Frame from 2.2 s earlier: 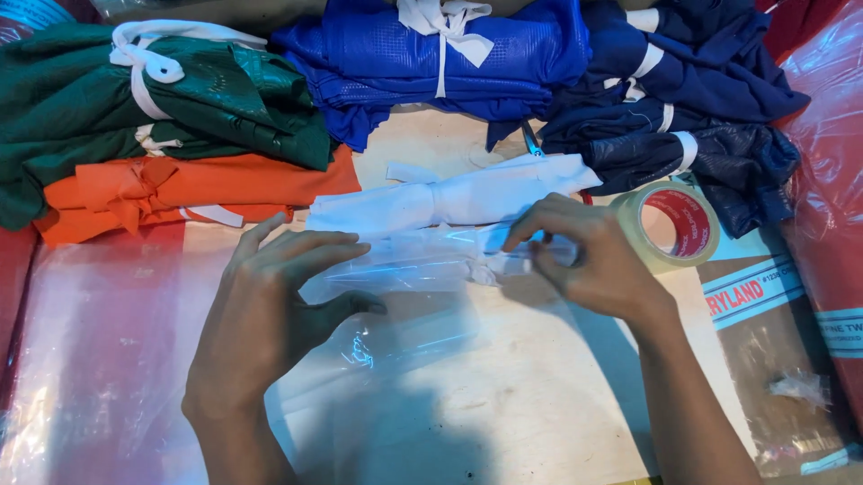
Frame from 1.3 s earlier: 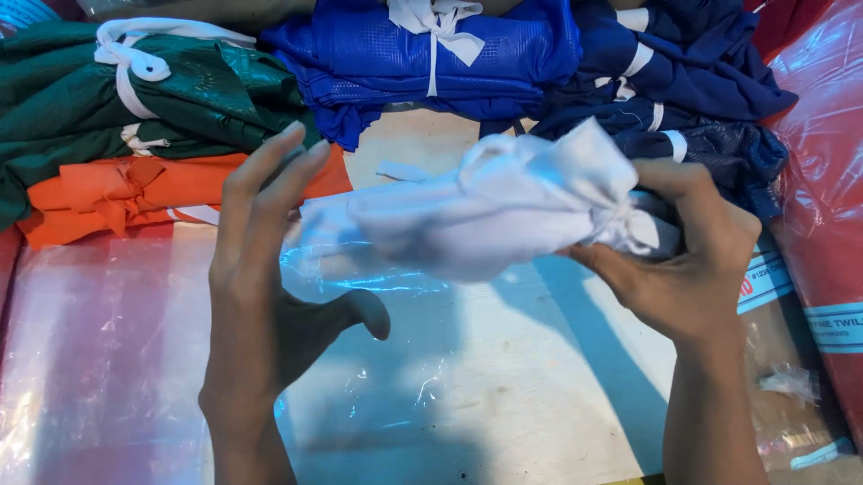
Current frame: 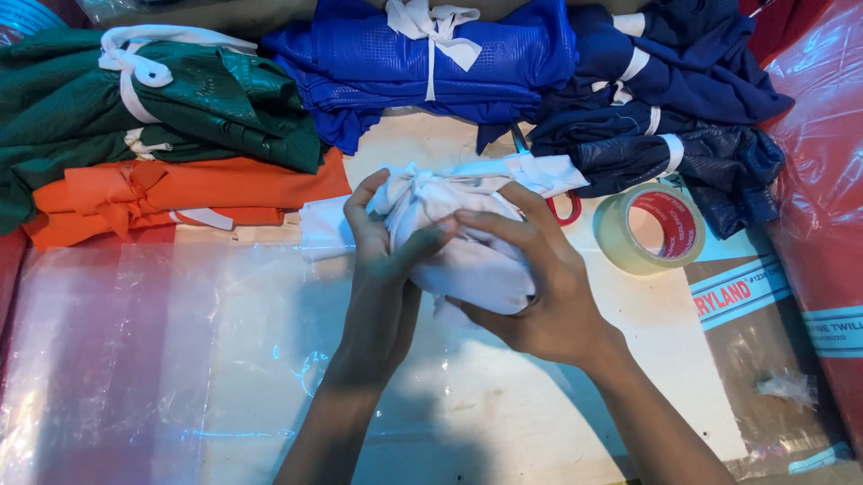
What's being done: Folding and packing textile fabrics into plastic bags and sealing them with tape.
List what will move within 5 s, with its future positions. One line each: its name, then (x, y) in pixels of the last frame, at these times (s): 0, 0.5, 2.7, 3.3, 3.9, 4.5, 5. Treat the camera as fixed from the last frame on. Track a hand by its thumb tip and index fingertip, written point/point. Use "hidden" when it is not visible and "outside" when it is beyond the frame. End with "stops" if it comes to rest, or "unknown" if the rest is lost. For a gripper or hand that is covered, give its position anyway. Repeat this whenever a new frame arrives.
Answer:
knotted white fabric bundle: (461, 240) (534, 192) (361, 320) (418, 248) (415, 276) (416, 270) (411, 269)
clear plastic bag: (310, 344) (318, 345) (428, 340) (469, 281) (496, 298) (505, 307) (489, 300)
left hand: (447, 225)/(387, 169) (447, 319)/(404, 273) (668, 373)/(699, 370) (294, 138)/(287, 138) (331, 223)/(395, 222) (428, 250)/(412, 198) (416, 244)/(395, 189)
right hand: (450, 297)/(473, 219) (520, 237)/(575, 155) (455, 313)/(455, 252) (458, 269)/(464, 217) (460, 294)/(467, 255) (453, 309)/(449, 267) (462, 310)/(453, 293)

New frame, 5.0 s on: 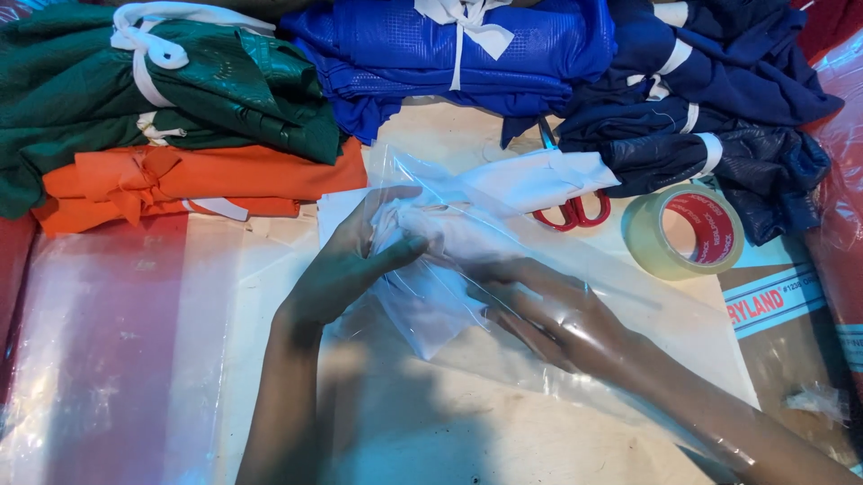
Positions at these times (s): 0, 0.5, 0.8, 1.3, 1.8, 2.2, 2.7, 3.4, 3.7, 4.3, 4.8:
knotted white fabric bundle: (434, 267) (440, 273) (439, 269) (425, 271) (440, 289) (444, 287) (438, 271) (350, 205) (353, 193) (476, 311) (483, 304)
clear plastic bag: (519, 303) (530, 310) (523, 303) (520, 299) (536, 321) (549, 326) (540, 307) (496, 177) (493, 121) (487, 193) (478, 187)
left hand: (443, 241)/(418, 181) (456, 277)/(447, 217) (441, 262)/(438, 215) (445, 262)/(415, 159) (451, 270)/(440, 201) (464, 268)/(457, 214) (459, 238)/(442, 196) (318, 195)/(311, 160) (316, 201)/(281, 171) (375, 235)/(433, 225) (444, 241)/(440, 228)
right hand: (487, 311)/(477, 293) (488, 306)/(489, 293) (494, 311)/(482, 311) (497, 278)/(491, 242) (495, 285)/(470, 244) (493, 305)/(479, 239) (466, 303)/(436, 272) (696, 249)/(603, 230) (702, 189)/(721, 138) (510, 239)/(503, 229) (521, 228)/(520, 217)

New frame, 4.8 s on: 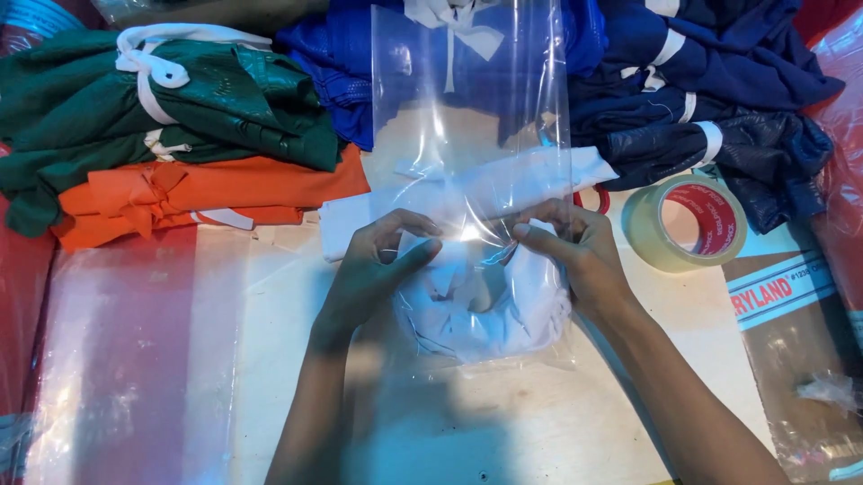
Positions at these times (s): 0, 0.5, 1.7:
clear plastic bag: (472, 189) (470, 185) (468, 166)
left hand: (439, 243)/(437, 230) (422, 232)/(417, 234) (416, 221)/(418, 217)

